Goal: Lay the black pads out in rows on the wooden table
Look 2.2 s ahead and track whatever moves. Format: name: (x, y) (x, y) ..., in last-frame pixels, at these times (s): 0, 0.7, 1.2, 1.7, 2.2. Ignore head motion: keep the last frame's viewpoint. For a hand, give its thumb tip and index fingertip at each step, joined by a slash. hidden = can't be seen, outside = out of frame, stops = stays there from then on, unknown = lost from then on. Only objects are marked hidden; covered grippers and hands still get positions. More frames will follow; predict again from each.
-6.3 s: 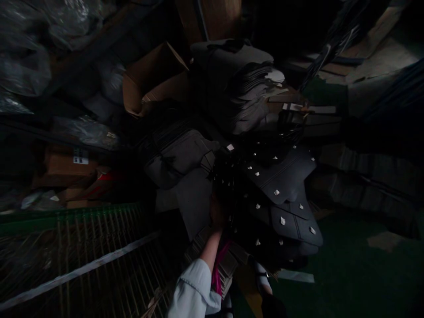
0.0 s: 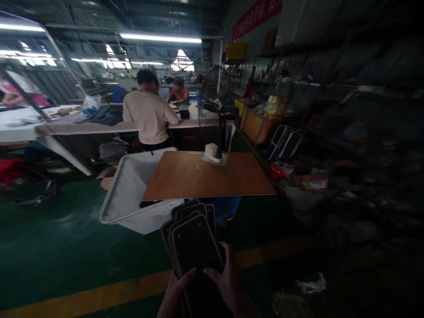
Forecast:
stack of black pads: (195, 254) (202, 185) (194, 177) (193, 181) (197, 180)
black pad with gray trim: (199, 261) (207, 184) (200, 177) (221, 179) (238, 180)
left hand: (195, 266)/(191, 258) (200, 182)/(196, 185) (192, 172)/(191, 175) (191, 176)/(190, 179) (195, 176)/(194, 179)
right hand: (208, 269)/(218, 246) (213, 175)/(214, 176) (206, 170)/(208, 173) unknown

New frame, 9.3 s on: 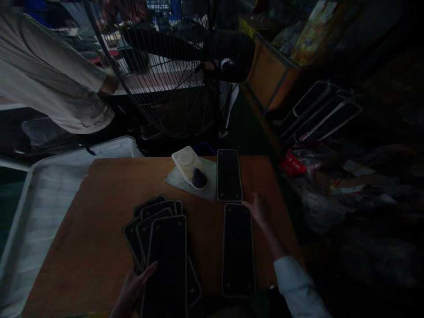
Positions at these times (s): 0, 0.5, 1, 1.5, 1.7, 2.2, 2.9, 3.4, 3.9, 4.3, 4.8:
stack of black pads: (162, 258) (165, 267) (165, 267) (168, 262) (168, 261) (169, 262) (173, 260) (172, 248) (175, 256) (170, 263) (143, 275)
black pad with gray trim: (166, 268) (173, 274) (180, 276) (271, 254) (273, 249) stops
black pad with gray trim: hidden hidden hidden (181, 257) (180, 258) (183, 259) (262, 233) (257, 176) (255, 174) stops
black pad with gray trim: hidden hidden hidden hidden hidden hidden (177, 259) (177, 251) (178, 254) (178, 255) (163, 262)
left hand: (159, 262)/(153, 259) (160, 264)/(159, 258) (157, 259)/(163, 255) (164, 261)/(165, 257) (165, 261)/(165, 260) (167, 262)/(165, 257) (170, 263)/(166, 258) (169, 261)/(164, 257) (171, 261)/(166, 256) (165, 262)/(165, 255) (136, 269)/(144, 265)
right hand: (243, 201)/(251, 194) (244, 232)/(251, 227) (184, 258)/(191, 255) (282, 243)/(283, 238) (281, 235)/(283, 234) (198, 271)/(205, 250) (273, 243)/(276, 233) (271, 173)/(271, 174) (263, 176)/(268, 174) (183, 269)/(194, 252) (173, 269)/(181, 270)

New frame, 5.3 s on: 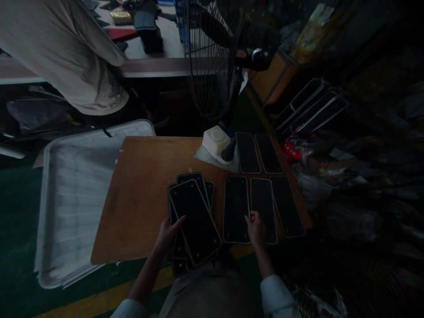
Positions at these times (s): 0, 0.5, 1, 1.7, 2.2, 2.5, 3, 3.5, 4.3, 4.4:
stack of black pads: (191, 223) (192, 223) (178, 227) (150, 225) (135, 230) (129, 232) (126, 225) (117, 228) (88, 227) (86, 227)
black pad with gray trim: (195, 222) (194, 221) (193, 222) (213, 212) (217, 210) stops
black pad with gray trim: hidden hidden hidden (172, 211) (180, 217) (178, 206) (184, 212) stops
black pad with gray trim: hidden hidden hidden hidden (144, 234) (139, 234) (140, 225) (138, 222) (150, 215) (151, 211)
left hand: (186, 216)/(184, 215) (188, 217)/(186, 215) (177, 228)/(176, 223) (148, 226)/(150, 219) (131, 228)/(134, 223) (127, 230)/(130, 226) (121, 226)/(125, 221) (109, 225)/(114, 220) (78, 224)/(82, 219) (77, 224)/(82, 218)
right hand: (247, 216)/(248, 214) (205, 221)/(211, 215) (209, 217)/(209, 222) (188, 215)/(195, 210) (187, 216)/(191, 221) (182, 211)/(185, 216) (169, 219)/(173, 214) (151, 215)/(151, 214) (131, 218)/(137, 210) (114, 226)/(124, 213)

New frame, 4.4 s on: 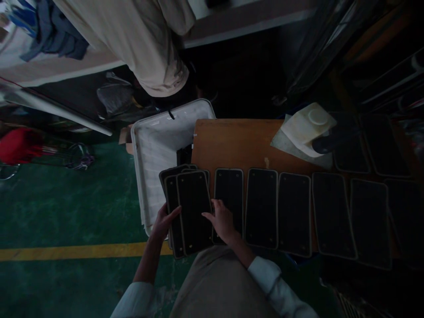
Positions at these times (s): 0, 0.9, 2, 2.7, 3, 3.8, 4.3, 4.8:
stack of black pads: (185, 210) (172, 213) (235, 160) (241, 150) (238, 149) (227, 145) stops
black pad with gray trim: (195, 212) (197, 209) (202, 184) stops
black pad with gray trim: hidden (172, 216) (239, 166) (250, 155) (254, 150) (266, 144) (265, 142) (268, 140)
left hand: (181, 208)/(179, 201) (172, 207)/(172, 204) (232, 152)/(232, 150) (245, 141)/(244, 142) (241, 143)/(241, 145) (226, 141)/(225, 141) (223, 140)/(221, 140) (224, 137)/(226, 139)
right hand: (206, 213)/(211, 202) (209, 208)/(211, 205) (257, 160)/(261, 167) (256, 149)/(256, 150) (261, 142)/(258, 143) (275, 140)/(276, 143) (275, 140)/(279, 137) (238, 144)/(243, 143)

